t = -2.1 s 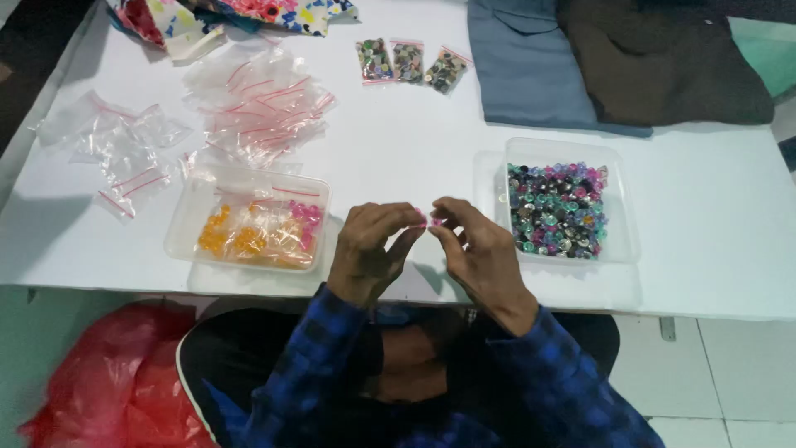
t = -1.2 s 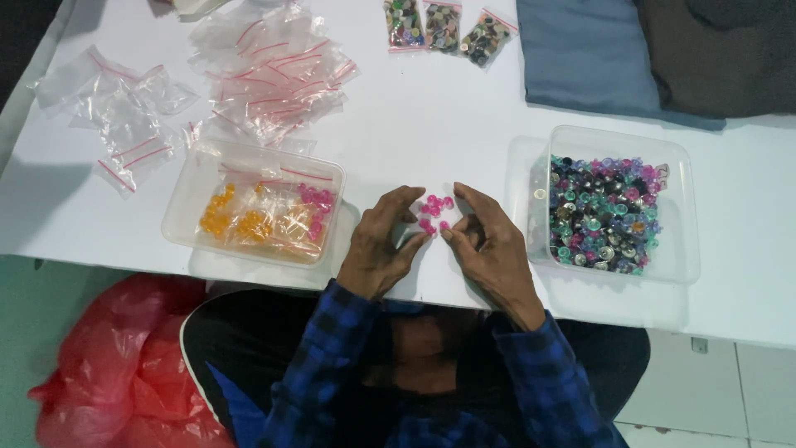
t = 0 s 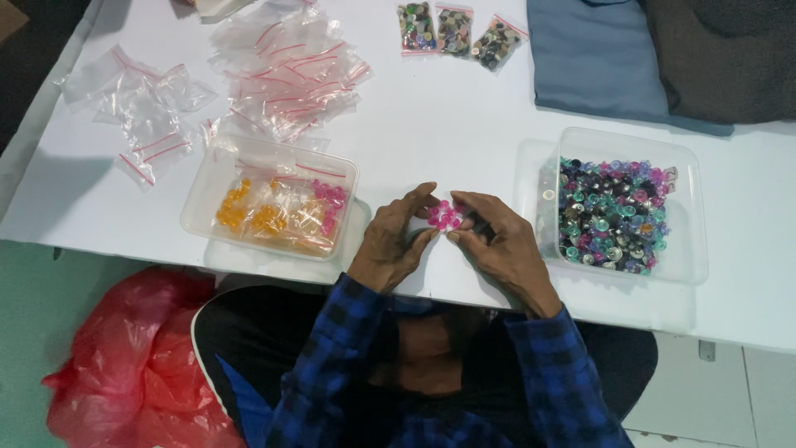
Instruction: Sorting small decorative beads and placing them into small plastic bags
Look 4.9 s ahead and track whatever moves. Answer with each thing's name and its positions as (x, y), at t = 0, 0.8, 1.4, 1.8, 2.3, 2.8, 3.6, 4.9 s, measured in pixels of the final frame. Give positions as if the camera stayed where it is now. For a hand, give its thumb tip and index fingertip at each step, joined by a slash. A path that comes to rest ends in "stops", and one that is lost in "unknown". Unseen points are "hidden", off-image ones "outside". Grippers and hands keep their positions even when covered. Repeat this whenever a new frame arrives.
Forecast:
small clear zip bag: hidden hidden hidden (317, 102) (379, 100) (460, 184) (452, 220) (451, 288)
left hand: (436, 230)/(433, 184) (412, 211)/(409, 186) (404, 202)/(402, 180) (398, 195)/(402, 186) (425, 198)/(399, 168) (453, 191)/(416, 146) (466, 219)/(468, 230) (438, 300)/(438, 300)
right hand: (446, 231)/(454, 190) (450, 220)/(459, 194) (346, 116)/(341, 105) (346, 99)/(342, 96) (420, 99)/(415, 94) (494, 200)/(493, 194) (483, 232)/(467, 223) (484, 333)/(461, 302)

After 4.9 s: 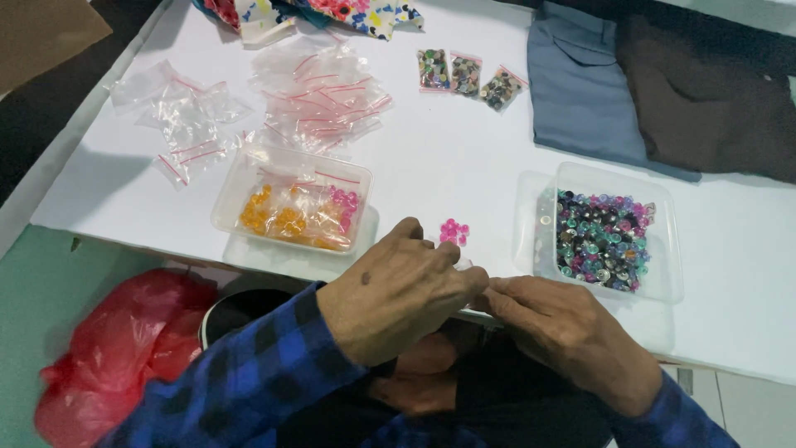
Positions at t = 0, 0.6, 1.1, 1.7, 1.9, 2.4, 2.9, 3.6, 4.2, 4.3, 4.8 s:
small clear zip bag: (470, 284) (468, 293) (449, 273) (428, 229) (430, 229) (430, 221) (432, 224) (423, 220) stops
left hand: (458, 294)/(458, 294) (440, 296)/(452, 298) (436, 268)/(427, 268) (422, 229)/(419, 219) (422, 227)/(423, 220) (425, 217)/(423, 214) (431, 218)/(429, 213) (426, 214)/(422, 208) (419, 217)/(419, 209) (420, 217)/(417, 209) (422, 210)/(416, 204)
right hand: (498, 324)/(479, 295) (484, 325)/(469, 287) (476, 291)/(463, 275) (459, 235)/(460, 219) (468, 233)/(467, 225) (480, 222)/(482, 210) (459, 210)/(457, 197) (462, 227)/(452, 221) (472, 217)/(468, 208) (470, 207)/(468, 196) (469, 209)/(465, 195)

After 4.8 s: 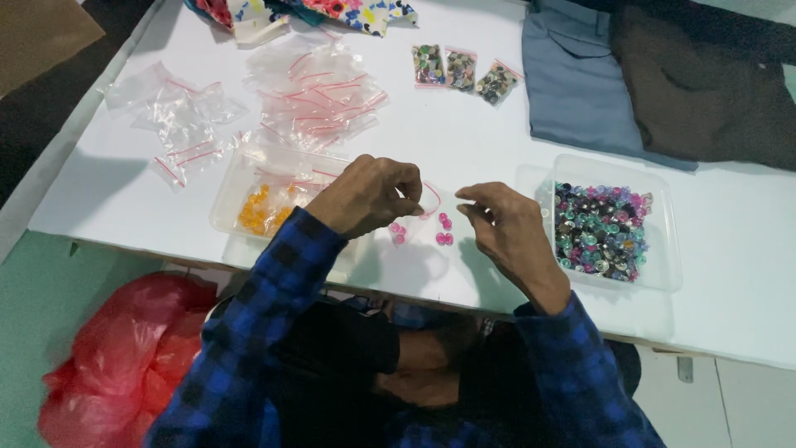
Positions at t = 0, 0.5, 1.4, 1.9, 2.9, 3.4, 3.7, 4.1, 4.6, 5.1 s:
bunch of pink beads: (444, 230) (399, 234) (408, 228) (420, 232) (437, 235) (433, 253) (433, 248) (429, 239) (371, 198) (251, 178)
small clear zip bag: (414, 218) (414, 217) (418, 212) (429, 214) (445, 222) (439, 236) (440, 232) (434, 223) (382, 212) (253, 195)
left hand: (417, 210)/(412, 203) (415, 211)/(410, 204) (413, 204)/(413, 199) (426, 213)/(425, 206) (464, 193)/(446, 188) (451, 197)/(428, 176) (449, 198)/(432, 179) (440, 188)/(432, 172) (363, 219)/(359, 222) (238, 213)/(243, 213)
right hand: (465, 207)/(460, 193) (451, 223)/(448, 210) (443, 244)/(440, 233) (458, 204)/(452, 194) (471, 203)/(471, 176) (454, 203)/(451, 201) (458, 202)/(453, 199) (437, 220)/(449, 192) (387, 216)/(380, 200) (279, 210)/(247, 184)

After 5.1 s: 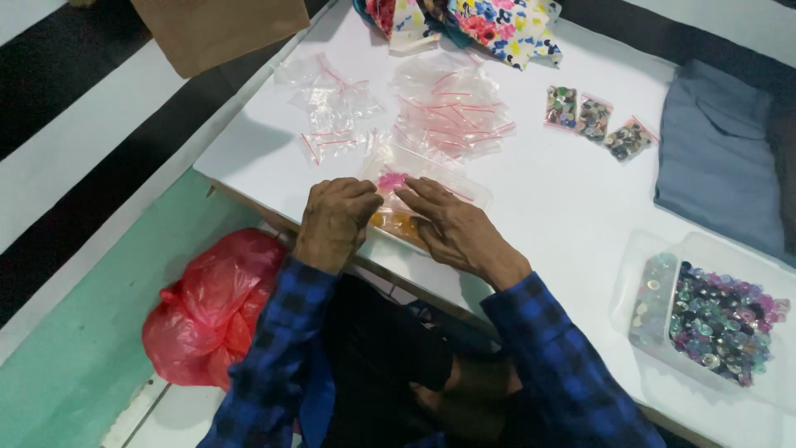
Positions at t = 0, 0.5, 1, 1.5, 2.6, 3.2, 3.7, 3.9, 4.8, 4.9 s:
left hand: (372, 211)/(377, 213) (388, 215)/(378, 218) (386, 217)/(385, 211) (520, 248)/(529, 240) (707, 306)/(723, 307) (707, 299)/(725, 297) (717, 310)/(732, 299) (716, 308)/(726, 304) (710, 299)/(717, 296) (709, 298)/(720, 295)
right hand: (418, 222)/(396, 190) (411, 226)/(400, 190) (410, 226)/(400, 204) (547, 257)/(556, 242) (783, 332)/(760, 318) (730, 327)/(740, 313) (752, 308)/(735, 304) (761, 316)/(729, 308) (733, 306)/(723, 294) (729, 305)/(718, 296)

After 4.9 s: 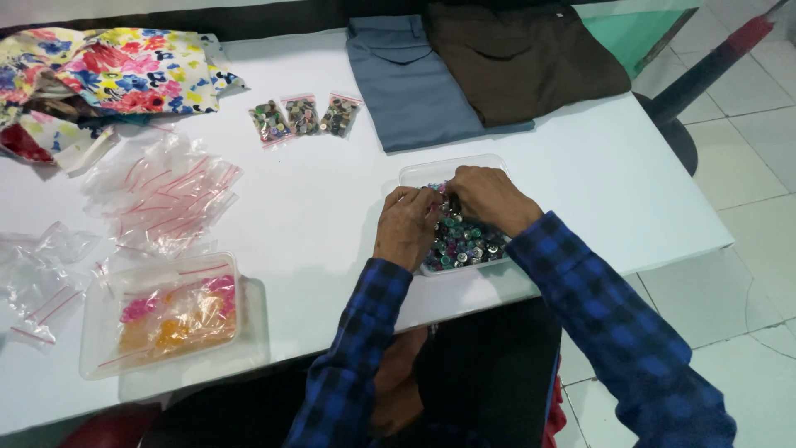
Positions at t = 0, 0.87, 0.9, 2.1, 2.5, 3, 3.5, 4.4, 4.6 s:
bunch of pink beads: hidden (433, 205) (432, 205) (437, 206) (426, 202) (336, 278) (327, 280) stops
left hand: (440, 208)/(441, 202) (440, 208)/(440, 195) (440, 207)/(442, 194) (441, 210)/(438, 200) (429, 208)/(426, 202) (335, 282)/(336, 276) (331, 283)/(329, 272) (333, 290)/(320, 255) (332, 289)/(321, 258)
right hand: (463, 199)/(456, 195) (448, 192)/(445, 187) (448, 194)/(444, 188) (447, 205)/(438, 200) (427, 203)/(421, 193) (338, 282)/(334, 277) (336, 289)/(331, 268) (335, 296)/(330, 271) (336, 295)/(330, 275)

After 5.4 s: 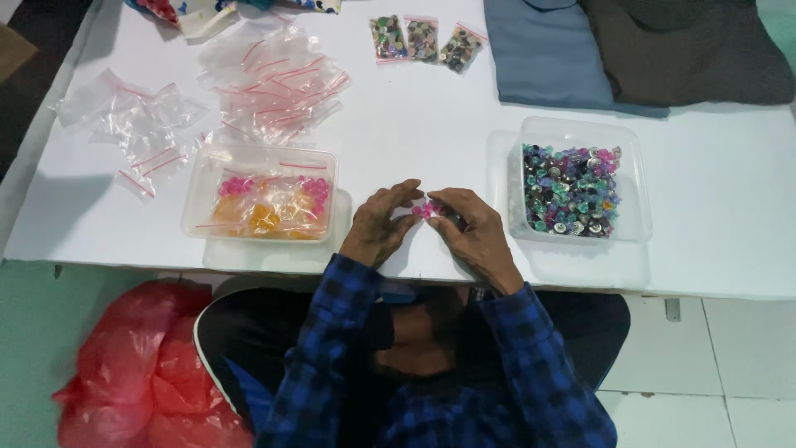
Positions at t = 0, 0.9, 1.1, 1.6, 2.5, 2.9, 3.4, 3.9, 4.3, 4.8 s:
left hand: (420, 219)/(419, 182) (528, 162)/(554, 151) (528, 164)/(554, 148) (542, 146)/(561, 134) (532, 161)/(537, 168) (528, 161)/(537, 163) (541, 177)/(547, 186) (545, 155)/(550, 158) (550, 142)/(560, 135) (560, 133)/(565, 129)
right hand: (428, 218)/(430, 193) (582, 155)/(564, 155) (563, 160)/(542, 155) (604, 178)/(584, 170) (587, 151)/(579, 145) (596, 187)/(572, 183) (602, 192)/(592, 178) (572, 172)/(567, 164) (576, 165)/(575, 162) (599, 138)/(590, 144)

